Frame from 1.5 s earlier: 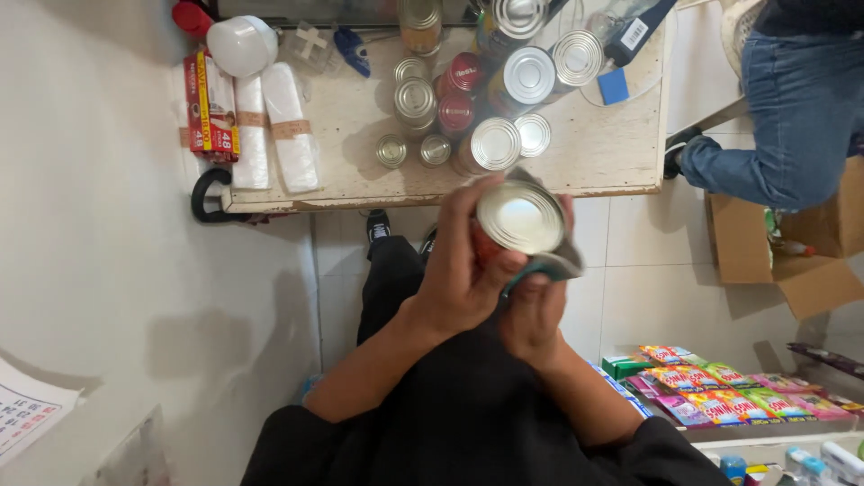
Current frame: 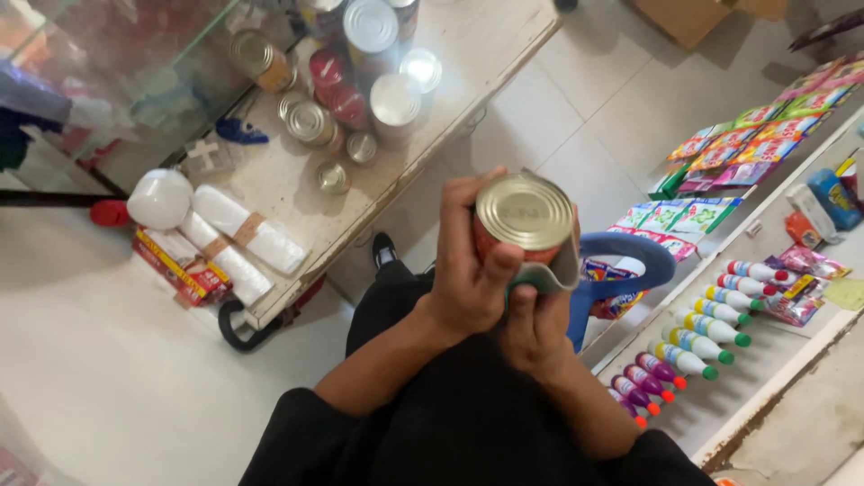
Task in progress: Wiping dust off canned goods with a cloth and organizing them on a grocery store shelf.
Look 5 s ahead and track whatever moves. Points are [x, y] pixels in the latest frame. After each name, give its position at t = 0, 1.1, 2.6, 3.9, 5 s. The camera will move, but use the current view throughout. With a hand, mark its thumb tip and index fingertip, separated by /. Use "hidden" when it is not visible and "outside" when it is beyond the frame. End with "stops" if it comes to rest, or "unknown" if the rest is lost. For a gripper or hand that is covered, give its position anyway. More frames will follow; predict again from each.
red and yellow corned beef can: [521, 225] [668, 317] [608, 186] [617, 195] [624, 194]
gray and teal cloth: [556, 270] [714, 349] [613, 236] [625, 247] [635, 247]
left hand: [521, 262]/[507, 175] [652, 363]/[704, 263] [594, 229]/[636, 137] [602, 238]/[655, 158] [611, 234]/[656, 153]
right hand: [529, 277]/[572, 205] [712, 367]/[717, 292] [612, 265]/[642, 247] [630, 302]/[723, 316] [493, 372]/[524, 375]

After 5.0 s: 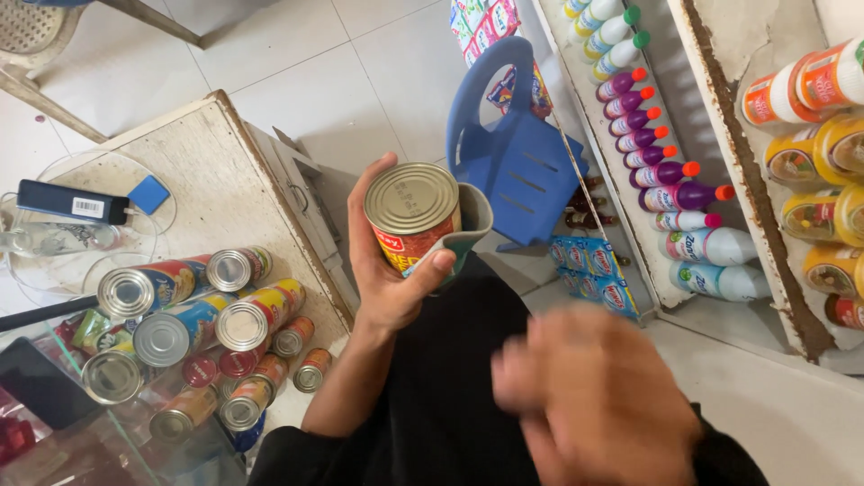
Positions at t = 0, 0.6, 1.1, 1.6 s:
red and yellow corned beef can: [413, 217] [442, 213] [436, 193] [443, 203]
left hand: [447, 252]/[384, 163] [478, 239]/[415, 170] [475, 203]/[411, 151] [470, 219]/[423, 164]
right hand: [540, 406]/[553, 382] [468, 258]/[487, 196] [460, 259]/[504, 201] [444, 279]/[490, 187]

